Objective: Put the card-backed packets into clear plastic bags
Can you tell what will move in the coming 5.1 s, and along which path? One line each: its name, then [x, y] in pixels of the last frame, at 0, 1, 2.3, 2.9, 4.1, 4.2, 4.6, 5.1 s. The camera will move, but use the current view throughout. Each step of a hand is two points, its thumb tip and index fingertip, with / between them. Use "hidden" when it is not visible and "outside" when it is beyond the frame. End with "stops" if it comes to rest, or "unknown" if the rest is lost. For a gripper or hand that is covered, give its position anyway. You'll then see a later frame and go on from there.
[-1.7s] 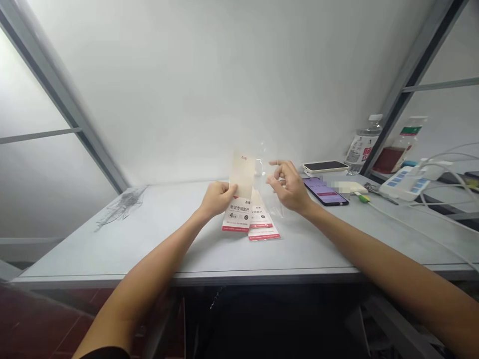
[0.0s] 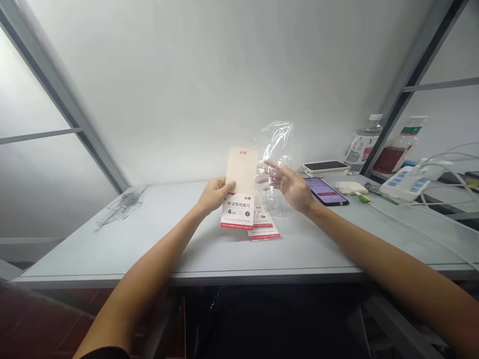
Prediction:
beige card packet with red and white label: [239, 189] [238, 184] [254, 184] [255, 185] stops
clear plastic snap bag: [274, 170] [260, 179] [257, 180] [254, 180] [253, 185] stops
left hand: [238, 181]/[236, 190] [232, 176]/[229, 180] [247, 191]/[239, 198] [246, 189]/[246, 197] stops
right hand: [282, 166]/[264, 162] [261, 182]/[248, 186] [257, 190]/[252, 194] [256, 191]/[250, 195] [255, 197]/[246, 199] stops

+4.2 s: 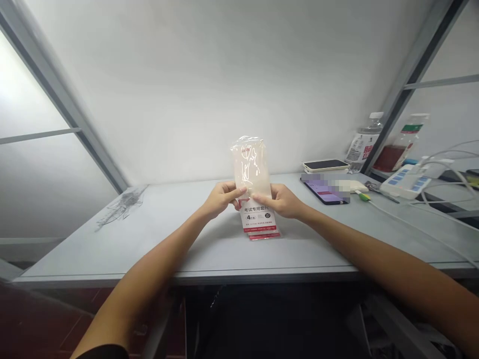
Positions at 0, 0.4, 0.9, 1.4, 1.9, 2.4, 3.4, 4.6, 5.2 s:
beige card packet with red and white label: [255, 189] [255, 188] [254, 188] [253, 189] [256, 191] [257, 190] [253, 205] stops
clear plastic snap bag: [254, 184] [254, 184] [253, 184] [253, 185] [256, 189] [257, 188] [253, 204] stops
left hand: [247, 189]/[248, 197] [247, 188]/[247, 197] [247, 189]/[245, 196] [248, 188]/[245, 197] [244, 186]/[248, 196] [231, 175]/[235, 181] [232, 178]/[229, 185] [249, 202]/[236, 210] [247, 216]/[234, 221]
right hand: [256, 198]/[247, 199] [256, 197]/[251, 200] [254, 199]/[247, 201] [254, 200]/[247, 201] [257, 198]/[253, 202] [257, 192]/[256, 202] [258, 192]/[265, 201] [253, 201]/[269, 208] [253, 200]/[269, 208]

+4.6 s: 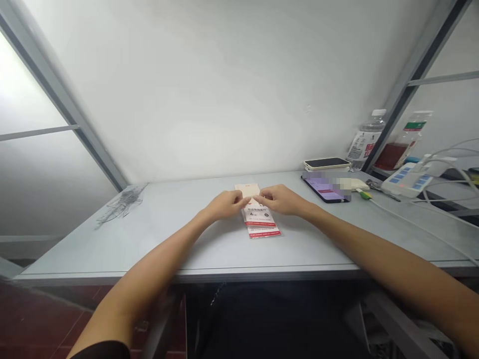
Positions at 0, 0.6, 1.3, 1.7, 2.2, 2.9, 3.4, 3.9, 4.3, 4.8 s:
beige card packet with red and white label: [252, 202] [253, 202] [254, 201] [252, 184] [256, 191] stops
clear plastic snap bag: [252, 201] [253, 201] [254, 200] [252, 183] [256, 190] stops
left hand: [250, 200]/[237, 208] [248, 214]/[235, 219] [248, 202]/[236, 209] [242, 184]/[237, 196] [249, 194]/[245, 196] [246, 193]/[243, 206] [246, 194]/[243, 206] [246, 191]/[247, 199] [247, 192]/[249, 201] [244, 196]/[245, 203]
right hand: [255, 199]/[271, 206] [255, 197]/[271, 206] [256, 197]/[273, 204] [259, 186]/[270, 197] [258, 191]/[269, 195] [257, 198]/[259, 206] [258, 200]/[257, 207] [257, 200]/[253, 207] [258, 200]/[254, 207] [259, 201]/[250, 206]

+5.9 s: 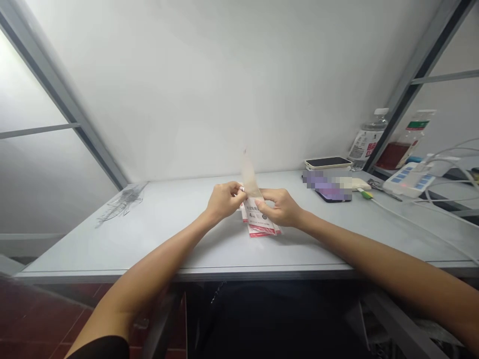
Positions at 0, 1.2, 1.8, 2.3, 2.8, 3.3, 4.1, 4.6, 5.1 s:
beige card packet with red and white label: [254, 193] [257, 185] [258, 184] [252, 183] [250, 186] [248, 188] [248, 191] [218, 192] [210, 203]
clear plastic snap bag: [254, 190] [256, 180] [266, 178] [259, 177] [257, 181] [257, 184] [266, 190] [282, 188] [284, 197]
left hand: [242, 192]/[244, 196] [250, 186]/[251, 194] [233, 177]/[232, 185] [241, 184]/[237, 188] [246, 186]/[242, 192] [241, 185]/[236, 193] [242, 183]/[237, 194] [217, 183]/[208, 191] [226, 195]/[214, 201]
right hand: [258, 201]/[251, 206] [258, 186]/[257, 196] [266, 181]/[271, 191] [261, 184]/[265, 193] [259, 186]/[264, 195] [257, 185]/[263, 197] [262, 180]/[262, 190] [283, 180]/[286, 187] [283, 183]/[286, 178]

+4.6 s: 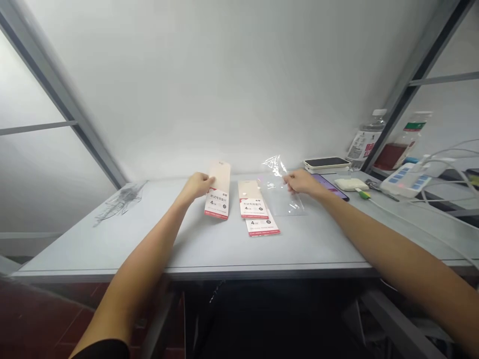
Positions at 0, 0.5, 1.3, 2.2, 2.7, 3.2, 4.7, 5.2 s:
beige card packet with red and white label: [219, 190] [210, 201] stops
clear plastic snap bag: [281, 187] [284, 196] [286, 200] stops
beige card packet with red and white label: [251, 199] [251, 199] [260, 179] [248, 182] [248, 186] [248, 187] [251, 177] [209, 199]
clear plastic snap bag: [251, 198] [251, 198] [260, 177] [247, 180] [247, 183] [247, 184] [255, 171] [290, 195]
left hand: [217, 182]/[208, 189] [226, 194]/[214, 199] [246, 194]/[242, 204] [243, 187]/[246, 188] [245, 190]/[246, 192] [243, 189]/[248, 190] [238, 175]/[237, 181] [200, 195]/[196, 195]
right hand: [283, 179]/[286, 187] [282, 182]/[286, 177] [259, 184]/[265, 193] [259, 199]/[243, 188] [261, 202]/[244, 195] [259, 203]/[243, 195] [264, 175]/[263, 188] [287, 186]/[293, 194]

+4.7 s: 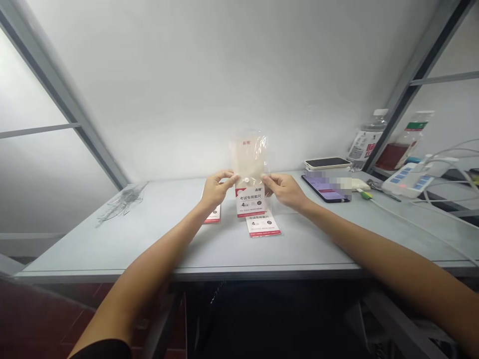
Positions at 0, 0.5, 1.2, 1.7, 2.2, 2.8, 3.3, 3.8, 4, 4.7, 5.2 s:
beige card packet with red and white label: [249, 178] [208, 199] stops
clear plastic snap bag: [254, 172] [289, 195] [292, 199] hidden hidden hidden hidden hidden hidden hidden hidden
card packet in clear snap bag: [260, 218] [260, 218] [255, 210] [259, 186] [248, 189] [252, 186] stops
left hand: [237, 176]/[236, 182] [200, 196]/[196, 196] [246, 214]/[237, 218] [247, 193]/[244, 198] [244, 200]/[244, 199] [243, 191]/[240, 197] [243, 190]/[244, 191] [243, 191]/[244, 193] [242, 192]/[245, 193] [244, 191]/[246, 196] [245, 190]/[247, 197]
right hand: [263, 176]/[262, 189] [286, 187]/[292, 195] [262, 189]/[270, 197] [255, 194]/[257, 200] [251, 207]/[250, 204] [255, 196]/[254, 202] [256, 196]/[262, 205] [255, 199]/[259, 206] stops

